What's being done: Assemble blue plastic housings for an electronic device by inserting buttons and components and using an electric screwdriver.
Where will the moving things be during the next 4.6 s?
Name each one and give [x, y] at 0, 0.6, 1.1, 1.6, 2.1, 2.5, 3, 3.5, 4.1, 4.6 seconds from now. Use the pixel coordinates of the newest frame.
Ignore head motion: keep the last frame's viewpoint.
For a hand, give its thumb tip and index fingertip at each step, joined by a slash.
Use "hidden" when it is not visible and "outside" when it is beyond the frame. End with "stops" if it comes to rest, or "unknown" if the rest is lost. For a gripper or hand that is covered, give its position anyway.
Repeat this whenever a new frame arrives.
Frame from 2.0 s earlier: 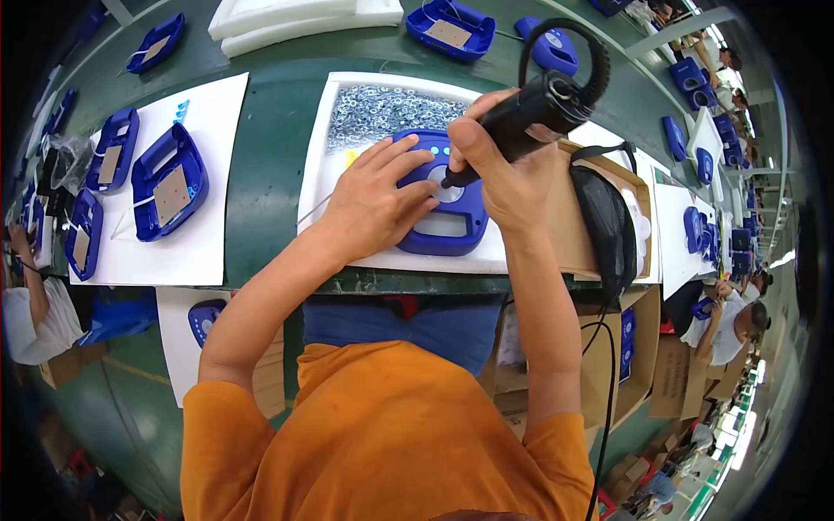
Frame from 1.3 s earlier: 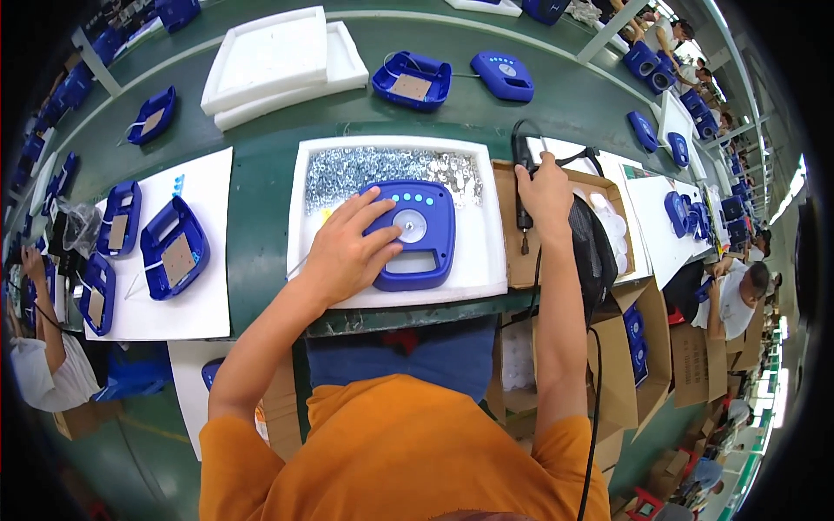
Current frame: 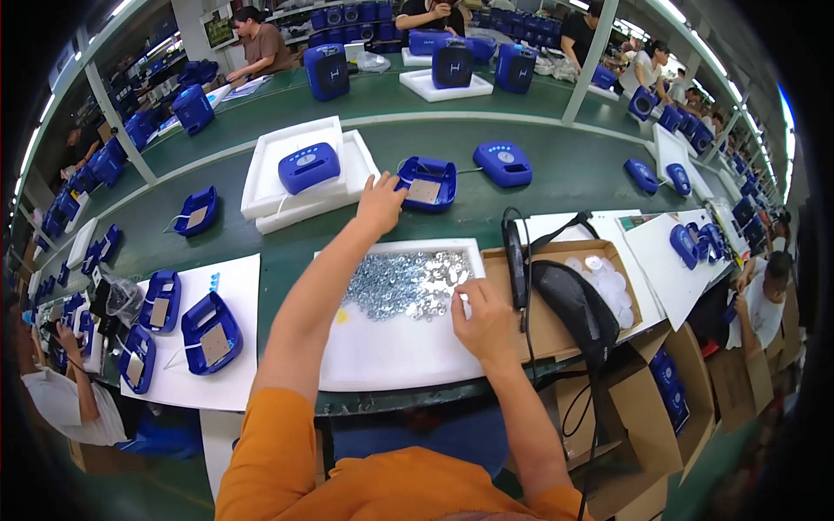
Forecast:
blue plastic housing: [426, 184] [408, 210] [381, 320] [407, 327] stops
translucent white plastic disc: hidden hidden hidden hidden hidden hidden [567, 244] [408, 319] stops
left hand: [397, 210]/[402, 195] [354, 194]/[362, 205] [322, 260]/[353, 273] [338, 316]/[336, 316] [344, 303]/[343, 303] [337, 304]/[338, 305] [345, 308]/[351, 306] [362, 310]/[366, 308] stops
right hand: [458, 297]/[460, 291] [461, 279]/[476, 249] [443, 318]/[446, 291] [451, 316]/[458, 325] [570, 211]/[563, 215] [589, 260]/[594, 251] [579, 237]/[578, 235] [421, 311]/[422, 307] [479, 296]/[482, 294] [468, 295]/[471, 294]

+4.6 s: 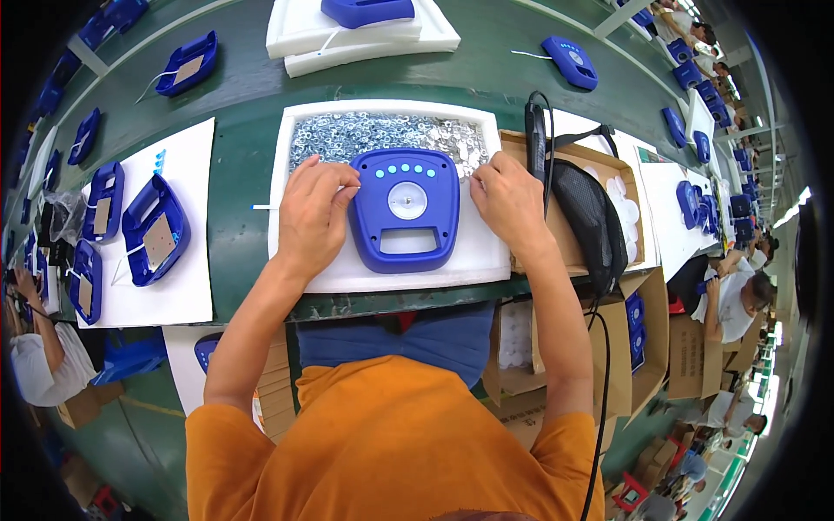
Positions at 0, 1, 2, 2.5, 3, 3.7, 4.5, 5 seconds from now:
black electric screwdriver: [536, 146] [536, 146] [536, 146] [536, 146] [536, 146] [536, 146] [538, 155] [601, 153]
left hand: [348, 187]/[352, 184] [401, 196]/[409, 192] [398, 233]/[400, 203] [396, 231]/[401, 191] [397, 228]/[405, 194] [396, 243]/[394, 212] [400, 234]/[397, 212] [399, 222]/[398, 206]
right hand: [474, 180]/[477, 179] [442, 204]/[444, 193] [416, 244]/[417, 218] [410, 254]/[426, 229] [398, 267]/[426, 248] [406, 261]/[429, 255] [526, 163]/[550, 150] [589, 132]/[590, 114]

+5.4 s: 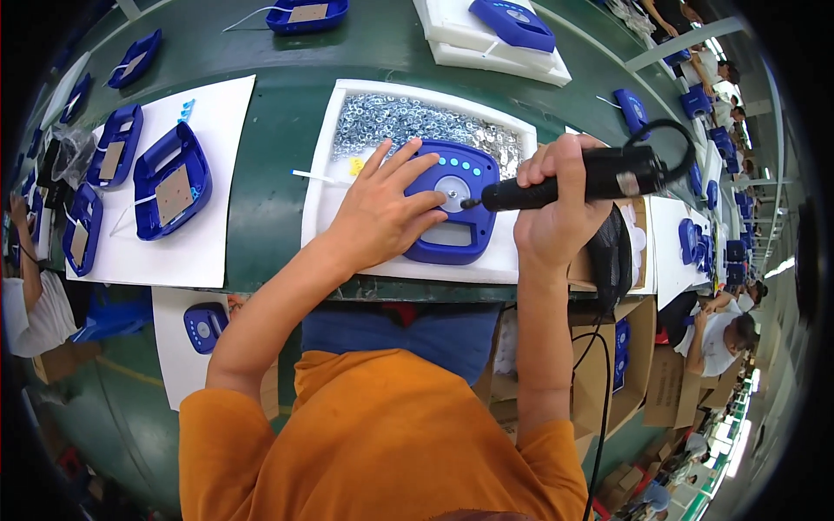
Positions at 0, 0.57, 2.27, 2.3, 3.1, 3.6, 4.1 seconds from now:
black electric screwdriver: [573, 180] [535, 153] [603, 154] [602, 159] [574, 178] stops
blue plastic housing: [448, 202] [445, 198] [452, 203] [455, 202] [480, 205] [500, 17] [521, 20]
blue plastic housing: [308, 13] [308, 13] [308, 13] [308, 13] [308, 13] [308, 13] [377, 4]
translucent white plastic disc: [451, 194] [448, 191] [451, 193] [453, 194] [480, 195] [505, 92] [519, 11]
left hand: [438, 217]/[440, 201] [436, 217]/[440, 201] [427, 211]/[431, 197] [430, 211]/[434, 197] [411, 260]/[414, 239] [447, 43]/[441, 35] [368, 38]/[370, 20]
right hand: [563, 142]/[566, 129] [475, 139]/[495, 130] [610, 125]/[606, 129] [603, 134]/[604, 138] [531, 169]/[535, 168] [525, 173]/[527, 173] [517, 173]/[520, 174]

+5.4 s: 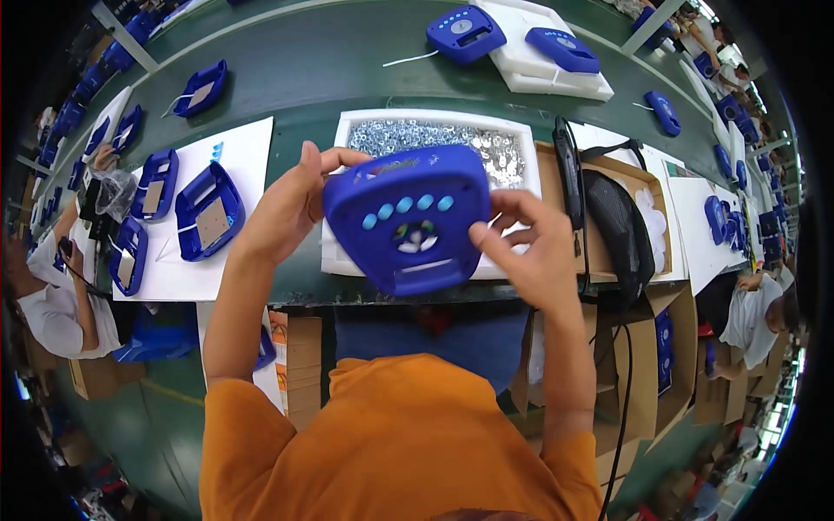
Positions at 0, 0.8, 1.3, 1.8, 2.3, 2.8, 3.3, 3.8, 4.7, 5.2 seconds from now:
blue plastic housing: [410, 221] [443, 210] stops
translucent white plastic disc: hidden hidden hidden hidden [556, 181] [446, 202] stops
left hand: [318, 145]/[368, 176] [371, 178]/[374, 176] [373, 173]/[380, 172] [368, 167]/[368, 164] [380, 191]/[374, 185] [375, 205]/[372, 200] [368, 201]/[364, 198] [372, 199]/[369, 196] [432, 206]/[437, 198] [425, 223]/[434, 209]
right hand: [472, 230]/[482, 203] [533, 176]/[529, 186] [649, 178]/[647, 179] [613, 192]/[619, 182] [564, 183]/[564, 177] [449, 230]/[447, 214] [523, 193]/[526, 191] [501, 192]/[505, 191] [478, 209]/[478, 201] [480, 217]/[481, 208]

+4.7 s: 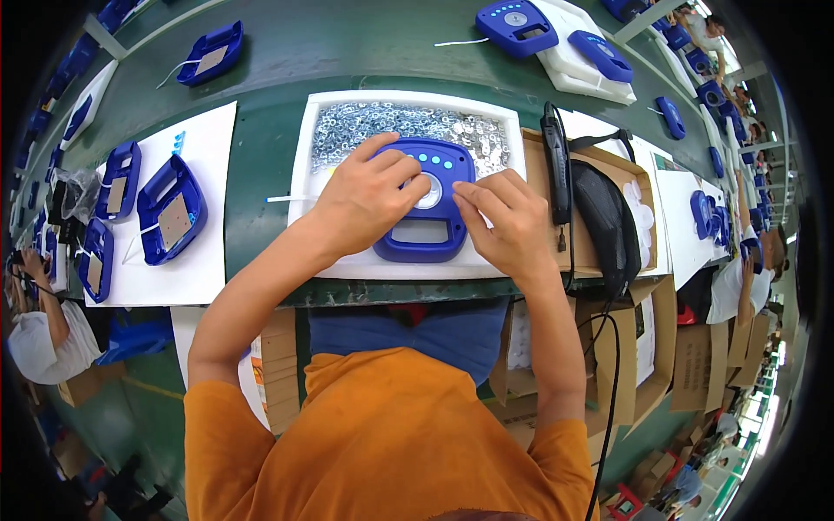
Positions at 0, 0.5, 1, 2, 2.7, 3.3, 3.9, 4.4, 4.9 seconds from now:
black electric screwdriver: [556, 167] [556, 167] [556, 167] [556, 167] [556, 167] [556, 167] [556, 167] [575, 159] [565, 170]
left hand: [407, 193]/[413, 185] [400, 212]/[410, 196] [409, 222]/[413, 185] [408, 227]/[410, 190] [402, 222]/[411, 190] unknown
right hand: [459, 198]/[459, 189] [461, 206]/[462, 197] [433, 236]/[434, 208] [417, 258]/[428, 218] unknown

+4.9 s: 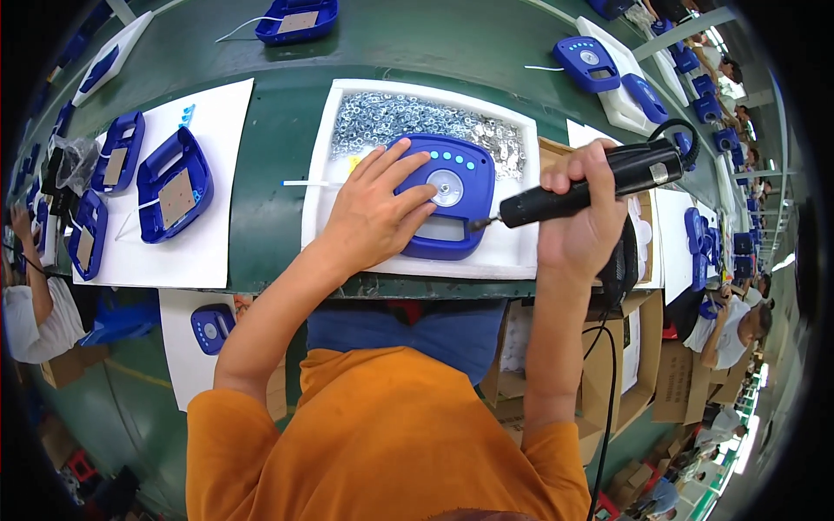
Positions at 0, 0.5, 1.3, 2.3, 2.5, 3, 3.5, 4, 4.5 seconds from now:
black electric screwdriver: [589, 184] [528, 138] [515, 130] [594, 142] [569, 169] [570, 179] stops
blue plastic housing: [442, 195] [435, 194] [434, 196] [446, 198] [448, 200] [458, 197] [498, 33] [527, 35] [527, 35]
blue plastic housing: [297, 18] [297, 18] [297, 18] [297, 18] [297, 18] [297, 18] [297, 18] [364, 15] [347, 67]
translucent white plastic disc: [444, 188] [438, 187] [439, 187] [451, 189] [453, 191] [466, 188] [508, 25] [533, 29] [533, 29]
left hand: [427, 206]/[431, 191] [430, 208]/[434, 193] [428, 208]/[431, 194] [424, 205]/[429, 190] [422, 206]/[427, 191] [405, 254]/[407, 236] [461, 63]/[466, 40] [325, 37]/[328, 35] [271, 47]/[287, 59]
right hand: [594, 152]/[593, 139] [469, 118]/[490, 118] [438, 119]/[461, 129] [587, 121]/[588, 124] [555, 155]/[578, 157] [513, 162]/[518, 159] [509, 176]/[513, 176] [487, 178]/[491, 177] [491, 179]/[502, 165]

